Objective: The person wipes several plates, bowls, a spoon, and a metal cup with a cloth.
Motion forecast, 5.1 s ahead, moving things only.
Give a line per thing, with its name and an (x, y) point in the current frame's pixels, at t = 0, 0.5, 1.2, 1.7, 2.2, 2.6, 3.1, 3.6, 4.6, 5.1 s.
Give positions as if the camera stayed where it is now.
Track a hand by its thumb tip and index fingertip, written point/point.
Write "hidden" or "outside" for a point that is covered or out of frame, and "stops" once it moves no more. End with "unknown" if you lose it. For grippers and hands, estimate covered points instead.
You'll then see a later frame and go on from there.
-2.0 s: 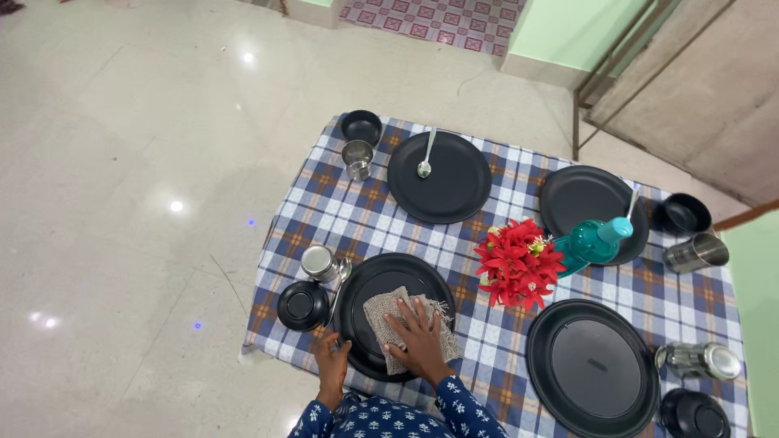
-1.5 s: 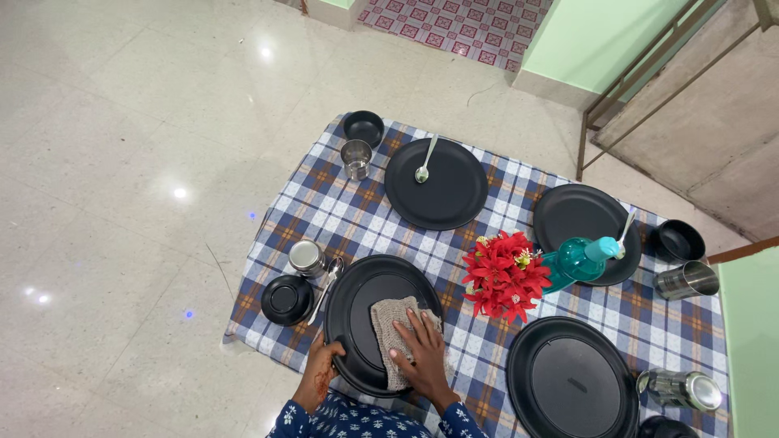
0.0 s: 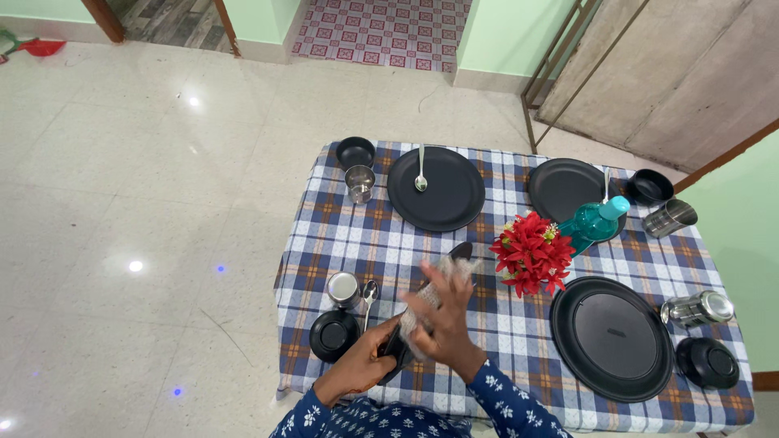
large black plate: (424, 314) (430, 311) (424, 310) (438, 328) (422, 315) (422, 301) (450, 311) (431, 299) (413, 275) (436, 291)
beige woven cloth: (435, 302) (476, 282) (465, 302) (458, 290) (425, 332) (465, 276) (513, 321) (566, 322) (442, 308) (477, 284)
left hand: (394, 361)/(411, 313) (393, 364)/(411, 298) (393, 349)/(398, 339) (376, 330)/(400, 327) (360, 312)/(386, 305) (384, 335)/(376, 353) (356, 318)/(364, 293) (369, 291)/(385, 287) (357, 296)/(385, 281) (379, 313)/(401, 296)
right hand: (419, 316)/(406, 294) (498, 249)/(491, 239) (480, 256)/(483, 238) (432, 259)/(428, 232) (383, 330)/(373, 300) (484, 233)/(476, 222) (566, 296)/(543, 292) (614, 279)/(582, 280) (427, 324)/(431, 289) (467, 283)/(477, 252)

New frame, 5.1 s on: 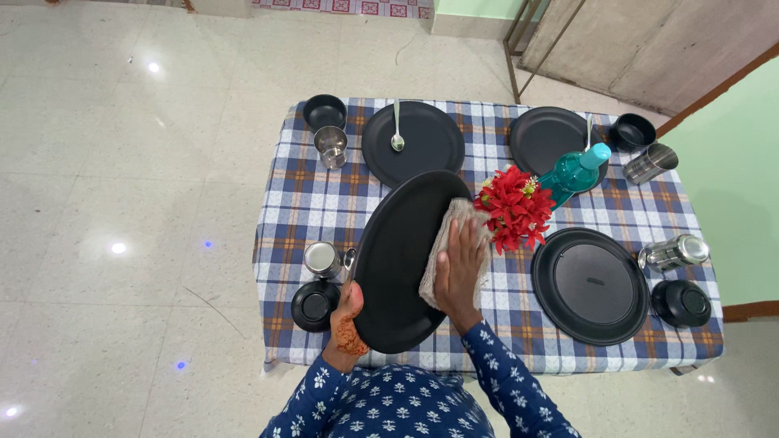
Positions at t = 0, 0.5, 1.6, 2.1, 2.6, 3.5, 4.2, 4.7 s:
large black plate: (411, 262) (441, 303) (454, 286) (425, 283) (418, 246) (416, 280) (418, 294) (419, 286)
beige woven cloth: (454, 253) (460, 235) (499, 222) (452, 216) (409, 276) (445, 222) (473, 317) (469, 317)
left hand: (354, 286)/(377, 268) (411, 324)/(421, 274) (414, 347)/(426, 280) (410, 312)/(421, 257) (376, 272)/(384, 257) (352, 289)/(373, 283) (374, 288)/(358, 285) (385, 285)/(354, 270)
right hand: (444, 252)/(454, 220) (454, 263)/(444, 229) (532, 204)/(507, 200) (465, 206)/(456, 193) (393, 295)/(405, 256) (423, 220)/(429, 187) (469, 288)/(484, 279) (471, 292)/(488, 281)

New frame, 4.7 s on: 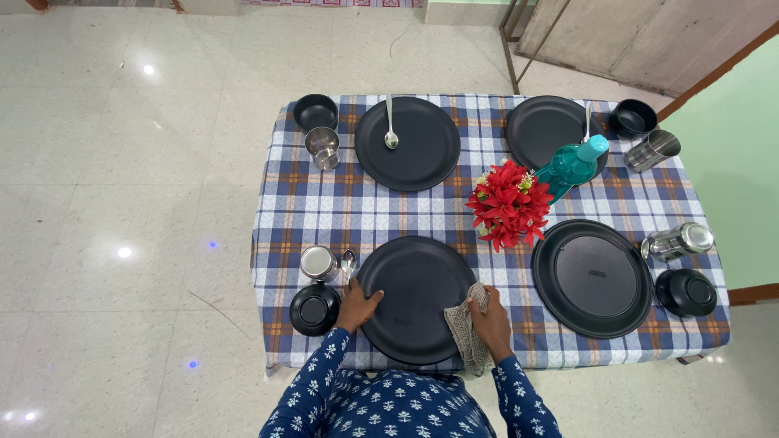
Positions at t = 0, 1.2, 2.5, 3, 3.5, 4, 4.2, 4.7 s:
large black plate: (415, 299) (398, 329) stops
beige woven cloth: (469, 326) (480, 321) (393, 277) (391, 376) (374, 359) (393, 287) (380, 297) (419, 366)
small black bowl: (314, 310) (317, 308) (366, 321) (364, 329) (361, 317) (366, 326) (357, 307) (363, 325)
left hand: (382, 293)/(350, 277) (340, 328)/(326, 290) (354, 281)/(368, 289) (366, 333)/(374, 280) (352, 322)/(360, 279) (339, 289)/(365, 302) (339, 284)/(361, 281) (342, 339)/(334, 271)
right hand: (470, 300)/(487, 288) (497, 295)/(466, 282) (401, 316)/(376, 308) (392, 357)/(382, 316) (377, 353)/(366, 301) (397, 313)/(358, 312) (380, 323)/(361, 295) (398, 349)/(377, 326)

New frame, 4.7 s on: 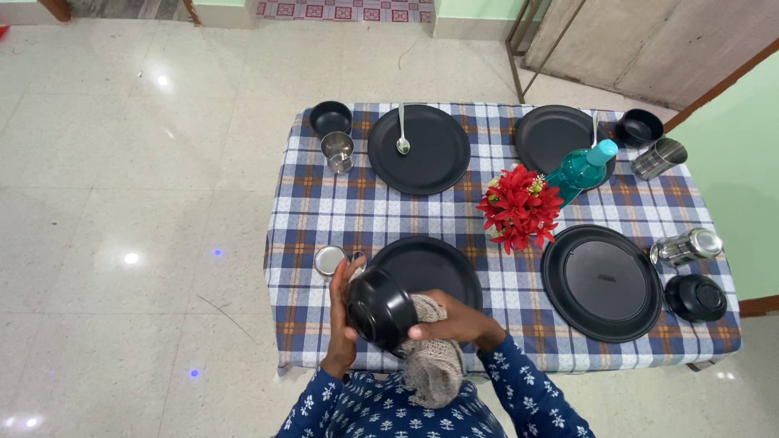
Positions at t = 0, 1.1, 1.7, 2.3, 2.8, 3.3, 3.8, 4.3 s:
beige woven cloth: (432, 353) (420, 312) (413, 299) (412, 288) (409, 324) (421, 319) (425, 329) (432, 330)
small black bowl: (382, 308) (420, 322) (406, 343) (400, 330) (378, 320) (363, 339) (332, 316) (320, 332)
left hand: (358, 324)/(349, 261) (373, 329)/(376, 337) (363, 292)/(385, 282) (373, 292)/(388, 307) (352, 307)/(372, 298) (378, 360)/(369, 340) (360, 352)/(354, 339) (359, 283)/(350, 249)
right hand: (412, 335)/(390, 315) (447, 273)/(430, 266) (380, 334)/(381, 319) (403, 304)/(398, 278) (397, 357)/(401, 327) (450, 276)/(430, 273) (456, 291)/(435, 288) (476, 298)/(443, 291)

